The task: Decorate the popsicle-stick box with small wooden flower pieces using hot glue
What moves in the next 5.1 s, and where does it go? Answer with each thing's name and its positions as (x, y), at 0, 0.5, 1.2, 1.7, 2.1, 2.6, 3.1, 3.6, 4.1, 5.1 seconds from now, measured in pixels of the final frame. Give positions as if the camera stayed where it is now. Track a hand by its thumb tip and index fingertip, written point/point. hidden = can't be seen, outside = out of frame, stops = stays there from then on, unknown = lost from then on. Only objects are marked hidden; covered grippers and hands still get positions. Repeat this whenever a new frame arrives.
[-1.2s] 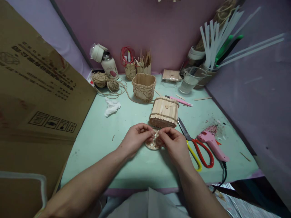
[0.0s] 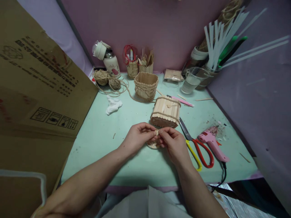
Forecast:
small wooden petal piece: (156, 132) (156, 132) (157, 132) (150, 123) (150, 124) (153, 128) (154, 130) (156, 130) (156, 130) (150, 125)
left hand: (160, 132)/(156, 131) (160, 133)/(156, 131) (159, 132)/(156, 130) (154, 123)/(149, 122) (153, 124)/(149, 123) (157, 128)/(153, 127) (159, 130)/(155, 129) (160, 129)/(155, 129) (159, 130)/(154, 129) (153, 125)/(149, 124)
right hand: (159, 130)/(160, 133) (159, 130)/(160, 134) (160, 130)/(161, 134) (162, 133)/(161, 137) (149, 142)/(148, 142) (163, 130)/(163, 129) (156, 133)/(158, 132) (160, 129)/(159, 133) (159, 130)/(158, 137) (156, 139)/(154, 139)

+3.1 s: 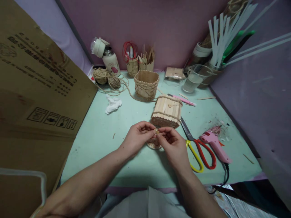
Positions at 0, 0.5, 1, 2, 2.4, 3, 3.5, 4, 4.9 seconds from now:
small wooden petal piece: (155, 131) (157, 130) (157, 130) (150, 125) (150, 125) (155, 131) stops
left hand: (159, 131)/(155, 129) (161, 130)/(156, 130) (160, 131)/(155, 130) (154, 125)/(149, 124) (153, 126)/(150, 124) (158, 131)/(154, 130) (160, 133)/(155, 131) (160, 132)/(154, 130) (158, 134)/(151, 126)
right hand: (157, 133)/(159, 133) (161, 130)/(160, 134) (159, 131)/(159, 137) (156, 139)/(154, 140) (151, 142)/(151, 144) (159, 132)/(160, 131) (159, 132)/(158, 132) stops

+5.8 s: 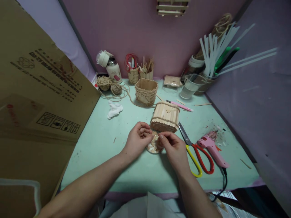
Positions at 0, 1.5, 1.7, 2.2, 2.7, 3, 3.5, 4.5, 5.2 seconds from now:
pink hot glue gun: (212, 147) (212, 147) (212, 147) (212, 143) (194, 155) (188, 154) (186, 152) stops
small wooden petal piece: (153, 135) (159, 138) (157, 137) (157, 136) (155, 134) stops
small wooden petal piece: (158, 135) (170, 150) (171, 153) stops
left hand: (155, 135)/(149, 129) (162, 138)/(157, 138) (160, 137)/(156, 137) (160, 136)/(155, 134) (157, 134)/(154, 133) stops
right hand: (160, 135)/(158, 136) (174, 149)/(171, 152) (197, 145)/(195, 143) (211, 147)/(214, 147) (197, 159)/(184, 154) (190, 157)/(178, 156) (188, 156)/(176, 155) (188, 155)/(177, 159) (188, 155)/(177, 161)

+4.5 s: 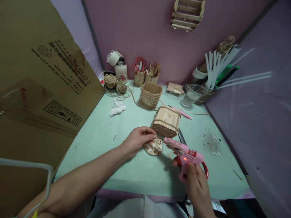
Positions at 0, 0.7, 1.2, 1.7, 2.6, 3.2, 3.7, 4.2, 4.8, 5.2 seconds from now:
pink hot glue gun: (186, 156) (185, 155) (185, 155) (185, 157) (207, 151) stops
small wooden petal piece: (169, 157) (169, 157) (169, 157) (169, 157) (165, 146) (162, 137) (156, 133) stops
left hand: (159, 137)/(156, 135) (159, 135)/(156, 135) (159, 135)/(155, 134) (158, 133)/(154, 132) (158, 136)/(156, 135) (157, 136)/(156, 135) (154, 134)/(153, 132) stops
right hand: (187, 158)/(175, 162) (187, 159)/(175, 164) (187, 159)/(175, 163) (188, 163)/(177, 165) (175, 152)/(172, 154) (164, 138)/(163, 138) (157, 134)/(156, 134) stops

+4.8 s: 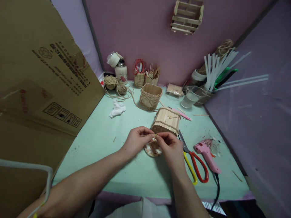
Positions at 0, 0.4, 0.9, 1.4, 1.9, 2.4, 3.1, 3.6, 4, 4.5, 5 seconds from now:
small wooden petal piece: (154, 136) (154, 135) (155, 137) (155, 138) (155, 138) (155, 138) (153, 132) (136, 125) (164, 133) (160, 136) (162, 140)
small wooden petal piece: (156, 136) (156, 136) (157, 137) (157, 138) (157, 138) (157, 140) (154, 133) (137, 126) (167, 135) (162, 137) (164, 142)
left hand: (155, 136)/(154, 135) (156, 136)/(154, 135) (156, 137)/(155, 139) (156, 138)/(154, 140) (156, 139)/(155, 141) (155, 138)/(154, 140) (155, 133)/(152, 134) (141, 126)/(137, 128) (164, 132)/(161, 134) (159, 136)/(157, 138) (162, 140)/(159, 143)
right hand: (156, 136)/(156, 136) (157, 136)/(157, 136) (158, 137)/(158, 140) (157, 138)/(159, 142) (158, 140)/(160, 142) (158, 142)/(160, 145) (178, 148)/(174, 149) (222, 164)/(222, 162) (175, 141)/(173, 140) (165, 137)/(164, 141) (166, 141)/(165, 146)

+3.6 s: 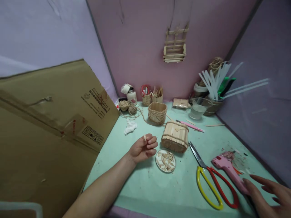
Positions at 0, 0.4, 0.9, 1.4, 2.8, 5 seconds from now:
pink hot glue gun: (229, 169) (229, 169) (229, 169) (229, 169) (229, 169) (220, 149)
small wooden petal piece: (145, 138) (171, 144) (168, 148) (170, 152) (171, 154) (179, 138)
small wooden petal piece: (145, 139) (173, 146) (170, 149) (172, 153) (173, 155) hidden
left hand: (149, 138)/(147, 141) (170, 143)/(168, 145) (167, 148)/(166, 151) (170, 152)/(169, 155) (172, 154)/(170, 156) (174, 138)/(177, 141)
right hand: (248, 180)/(249, 179) (181, 151)/(180, 151) (173, 149)/(173, 153) (175, 152)/(175, 158) (177, 156)/(174, 160) (227, 152)/(215, 160)

